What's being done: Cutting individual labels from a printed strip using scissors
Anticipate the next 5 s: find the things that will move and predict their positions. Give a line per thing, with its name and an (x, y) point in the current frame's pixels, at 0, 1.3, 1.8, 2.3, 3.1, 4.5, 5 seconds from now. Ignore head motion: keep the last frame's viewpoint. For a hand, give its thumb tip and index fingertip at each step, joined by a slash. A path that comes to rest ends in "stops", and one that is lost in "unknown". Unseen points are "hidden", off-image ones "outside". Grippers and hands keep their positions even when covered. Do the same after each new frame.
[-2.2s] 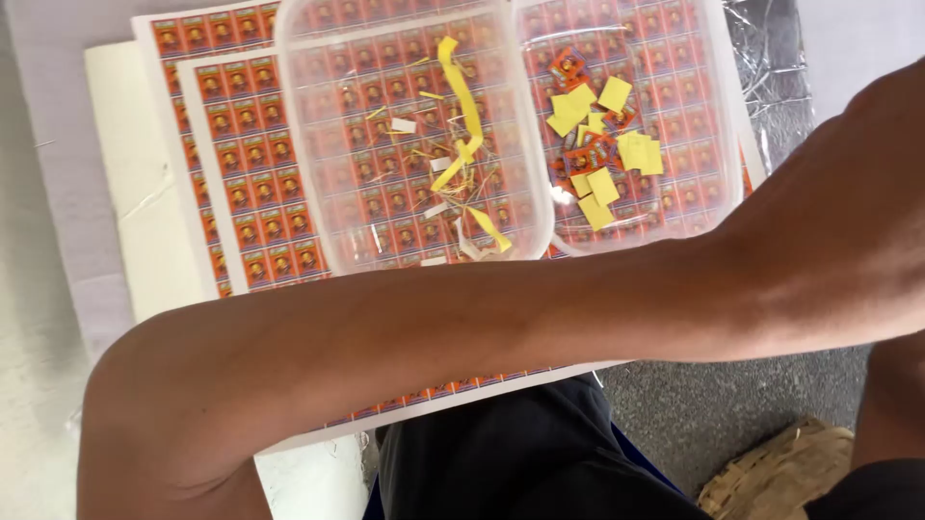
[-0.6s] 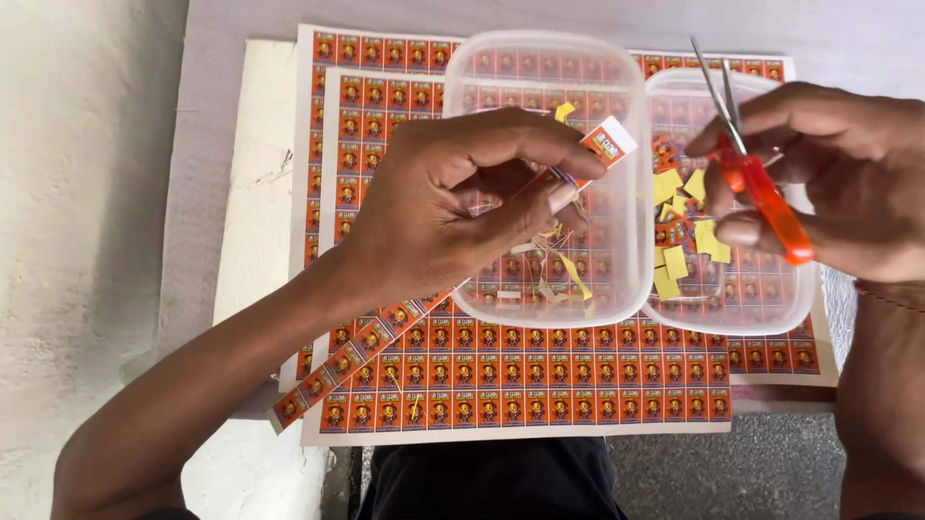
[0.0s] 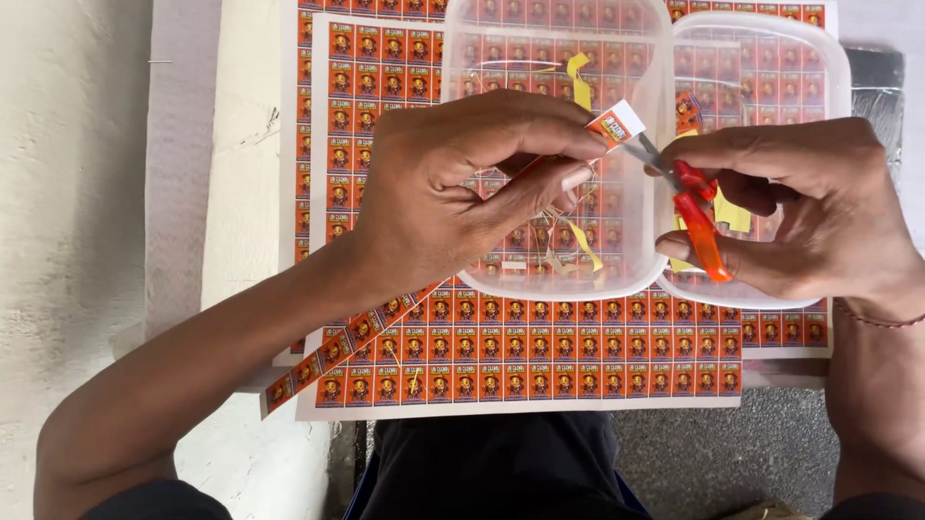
orange-handled scissors: (676, 185) (663, 185) (669, 187) (667, 193) (661, 199) (658, 206) (659, 208)
strip of orange printed labels: (448, 272) (467, 252) (477, 253) (476, 260) (467, 269) (466, 274) (463, 278)
left hand: (584, 163)/(598, 144) (592, 173)/(613, 155) (606, 190)/(616, 168) (602, 193)/(618, 175) (598, 196)/(612, 178) (589, 195)/(606, 181) (591, 198)/(606, 185)
right hand: (661, 256)/(676, 158) (647, 248)/(665, 156) (644, 232)/(663, 167) (651, 248)/(662, 172) (658, 252)/(660, 176) (678, 264)/(660, 236) (670, 252)/(651, 224)

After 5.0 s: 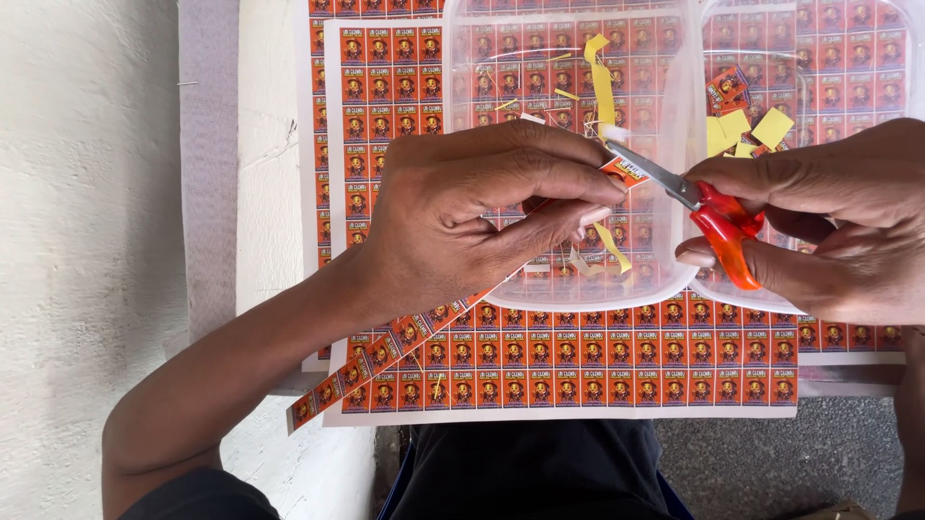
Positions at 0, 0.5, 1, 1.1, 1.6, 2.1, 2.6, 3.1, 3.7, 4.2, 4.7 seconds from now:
orange-handled scissors: (694, 202) (868, 123) (883, 147) (854, 169) (784, 161) (749, 194) (811, 116) (779, 138) (753, 147) (756, 176) (704, 213)
strip of orange printed labels: (465, 296) (505, 195) (538, 126) (541, 127) (560, 79) (549, 212) (571, 240) (559, 260) (510, 270) (478, 288) (480, 302)
left hand: (602, 207)/(617, 193) (541, 132)/outside (514, 93)/outside (507, 87)/outside (462, 39)/outside (624, 224)/(622, 199) (580, 219)/(632, 192) (579, 220)/(680, 177) (550, 212)/(611, 188) (557, 200)/(588, 179) (576, 223)/(609, 199)
right hand: (707, 251)/(685, 220) (800, 216)/(798, 129) (818, 280)/(753, 133) (789, 295)/(744, 171) (727, 247)/(749, 152) (716, 276)/(705, 188) (725, 194)/(777, 99) (702, 229)/(719, 136) (695, 226)/(693, 143) (710, 251)/(695, 165) (683, 285)/(683, 170)

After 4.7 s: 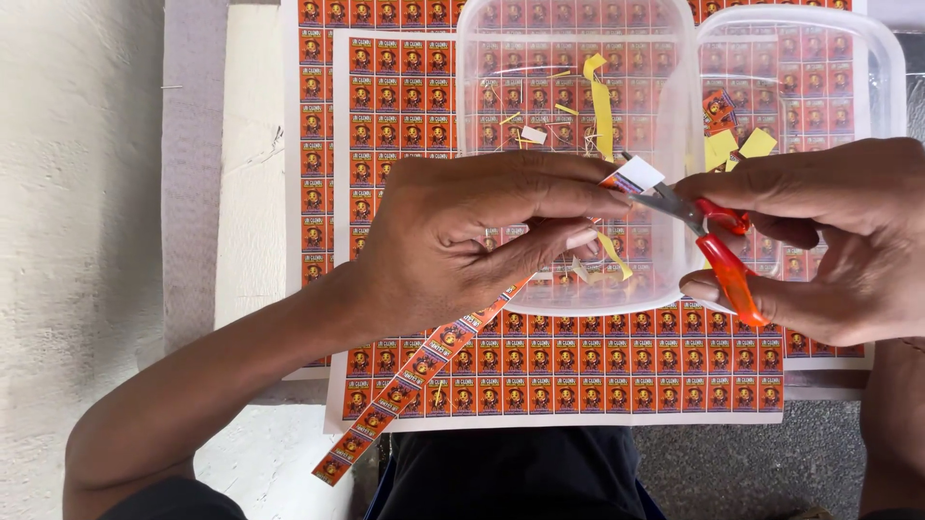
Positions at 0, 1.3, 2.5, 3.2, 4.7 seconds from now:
orange-handled scissors: (699, 224) (679, 223) stops
right hand: (679, 292)/(680, 183) (658, 271)/(666, 194) (660, 265)/(664, 207) (656, 244)/(657, 205) (658, 242)/(665, 218)

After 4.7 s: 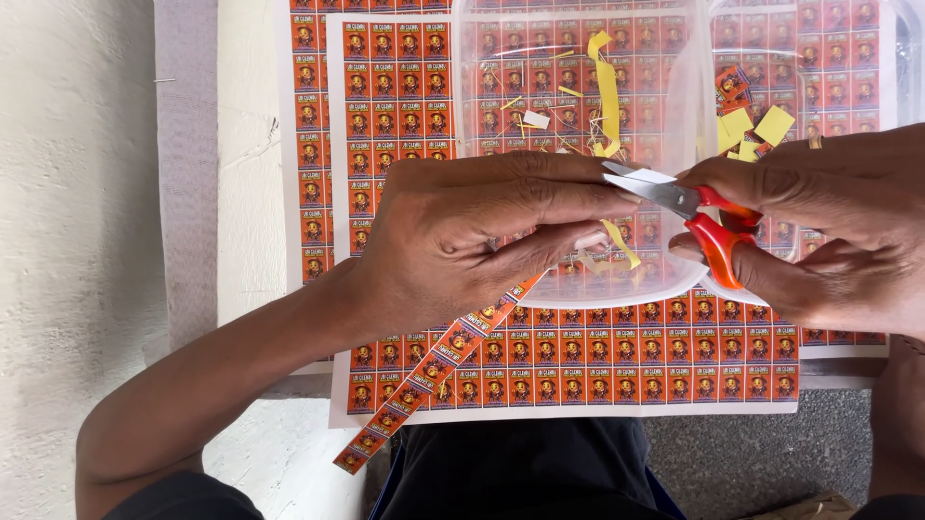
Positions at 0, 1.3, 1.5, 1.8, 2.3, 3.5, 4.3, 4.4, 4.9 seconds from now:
orange-handled scissors: (691, 207) (823, 185) (808, 174) outside (827, 93) (880, 29) (705, 193) (701, 201) (692, 199)
strip of orange printed labels: (503, 306) (626, 316) (634, 305) (676, 230) (623, 103) (667, 30) (480, 22) (486, 33) (483, 53)
left hand: (595, 226)/(630, 200) (616, 305)/(667, 283) (619, 312)/(668, 286) (630, 324)/(672, 284) (640, 86)/(611, 25) (679, 193)/(685, 98) (633, 181)/(617, 72) (630, 185)/(623, 98) (619, 193)/(599, 132)
right hand: (665, 231)/(672, 206) (708, 267)/(725, 189) (701, 226)/(732, 170) (897, 106)/(911, 93) (723, 192)/(737, 116) (751, 100)/(807, 18) (682, 254)/(701, 159) (681, 261)/(702, 162) (665, 248)/(688, 165)

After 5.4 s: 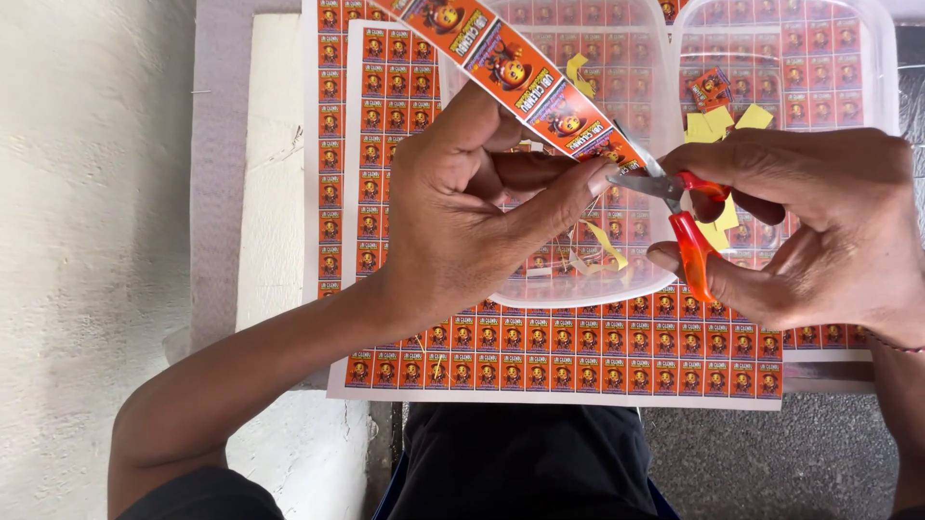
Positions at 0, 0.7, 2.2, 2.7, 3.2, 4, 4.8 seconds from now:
orange-handled scissors: (673, 195) (672, 195) (673, 188) (674, 187) (675, 185) (701, 186) (689, 191)
strip of orange printed labels: (477, 43) (498, 53) (496, 54) (495, 55) (495, 59) (511, 60) (490, 72)
left hand: (600, 182)/(581, 113) (602, 189)/(581, 114) (592, 188)/(572, 105) (594, 191)/(568, 112) (592, 192)/(564, 112) (580, 160)/(551, 118) (590, 170)/(553, 99)
right hand: (651, 241)/(671, 166) (648, 238)/(670, 165) (646, 220)/(666, 169) (648, 220)/(664, 168) (648, 219)/(668, 166) (691, 219)/(691, 176) (670, 228)/(681, 204)

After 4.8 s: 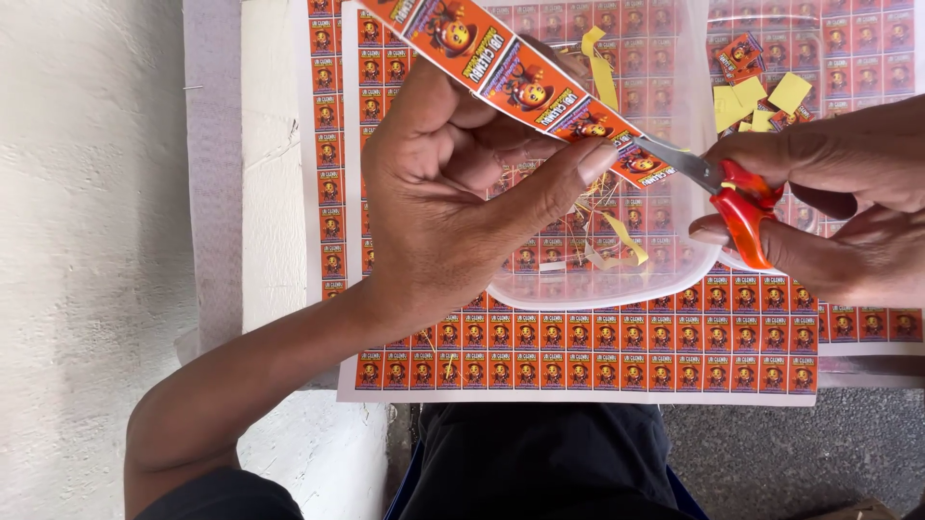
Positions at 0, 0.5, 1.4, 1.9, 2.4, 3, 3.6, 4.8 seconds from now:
orange-handled scissors: (714, 178) (701, 190) (696, 192) (697, 194) (699, 189) (697, 188) (699, 187) (720, 186)
strip of orange printed labels: (484, 58) (500, 69) (514, 72) (510, 71) (509, 71) (507, 73) (508, 74) (511, 81)
left hand: (602, 166)/(557, 86) (608, 189)/(551, 124) (614, 196)/(568, 102) (611, 195)/(564, 107) (609, 192)/(563, 110) (611, 196)/(556, 126) (615, 196)/(563, 109) (587, 168)/(529, 99)
right hand: (693, 218)/(706, 192) (677, 238)/(682, 177) (668, 241)/(673, 177) (660, 237)/(681, 183) (673, 234)/(695, 161) (685, 214)/(713, 147) (689, 226)/(714, 148) (708, 231)/(733, 144)

